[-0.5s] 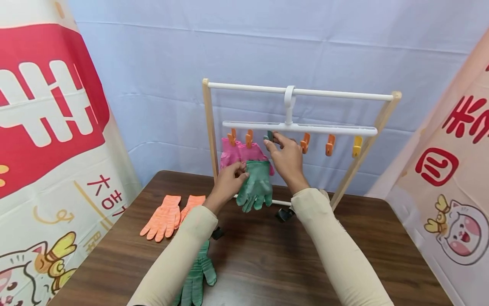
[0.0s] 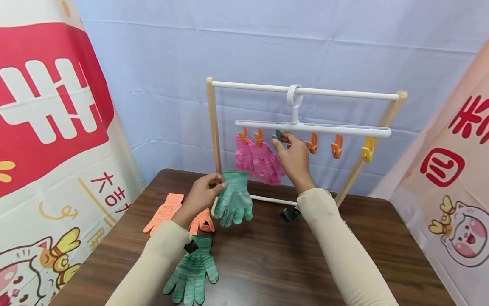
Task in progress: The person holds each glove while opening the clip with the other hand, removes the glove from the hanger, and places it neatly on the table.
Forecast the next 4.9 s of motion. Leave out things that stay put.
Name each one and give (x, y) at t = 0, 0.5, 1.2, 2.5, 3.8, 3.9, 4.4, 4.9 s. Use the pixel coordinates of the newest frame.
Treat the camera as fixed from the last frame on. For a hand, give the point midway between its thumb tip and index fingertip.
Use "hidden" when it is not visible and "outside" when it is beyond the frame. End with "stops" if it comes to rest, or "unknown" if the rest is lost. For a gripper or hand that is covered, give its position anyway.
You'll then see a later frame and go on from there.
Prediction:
green knit glove: (235, 197) (204, 215) (175, 241) (152, 269) (148, 258) stops
left hand: (231, 184) (201, 201) (175, 220) (155, 246) (234, 172) (239, 167) (249, 159) (253, 159)
right hand: (281, 136) (280, 136) (281, 137) (282, 138) (278, 150) (278, 151) (275, 155) (273, 156)

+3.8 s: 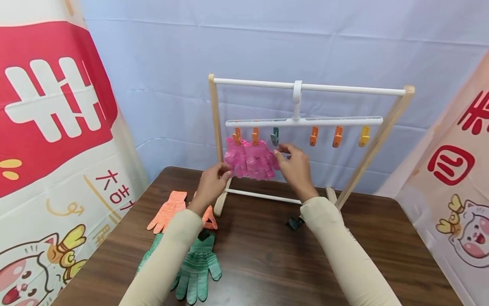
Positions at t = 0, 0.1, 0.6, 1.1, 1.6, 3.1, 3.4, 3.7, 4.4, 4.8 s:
pink knit glove: (259, 160) (259, 160) (261, 161) (262, 164) (258, 167) (254, 175) (251, 178) (248, 185) (244, 203) (243, 213)
left hand: (237, 170) (242, 166) (252, 157) (256, 157) (254, 156) (252, 161) (249, 166) (247, 173) (245, 188) (243, 196)
right hand: (281, 148) (282, 149) (278, 153) (276, 154) (267, 148) (260, 134) (259, 135) (261, 135) stops

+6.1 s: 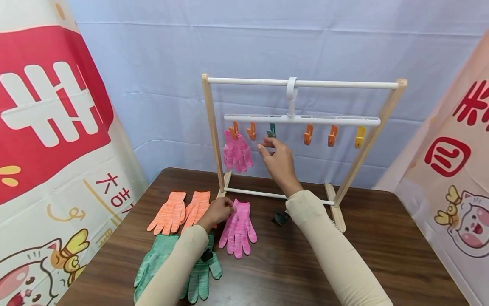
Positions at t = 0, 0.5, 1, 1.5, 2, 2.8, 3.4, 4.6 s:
pink knit glove: (238, 151) (238, 151) (238, 151) (238, 151) (238, 151) (238, 151) (238, 151) (236, 168)
left hand: (241, 207) (239, 209) (239, 206) (240, 204) (238, 201) (235, 190) (230, 158) (237, 158)
right hand: (265, 141) (267, 143) (264, 143) (263, 139) (259, 134) (266, 136) (271, 137) (253, 154)

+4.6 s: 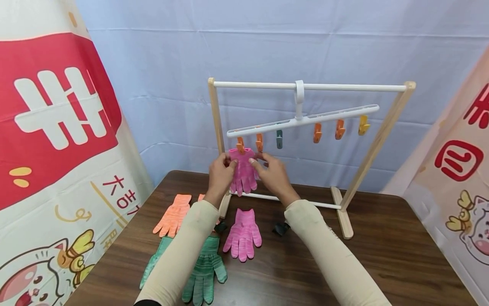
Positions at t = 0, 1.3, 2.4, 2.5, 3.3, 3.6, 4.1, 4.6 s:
pink knit glove: (243, 171) (243, 175) (238, 183) (235, 185) (235, 193) (238, 195) (255, 199) (271, 209)
left hand: (242, 160) (243, 163) (237, 175) (235, 177) (237, 184) (240, 186) (255, 191) (269, 197)
right hand: (258, 157) (245, 144) (245, 143) (245, 143) (245, 144) (246, 146) (259, 149) (274, 150)

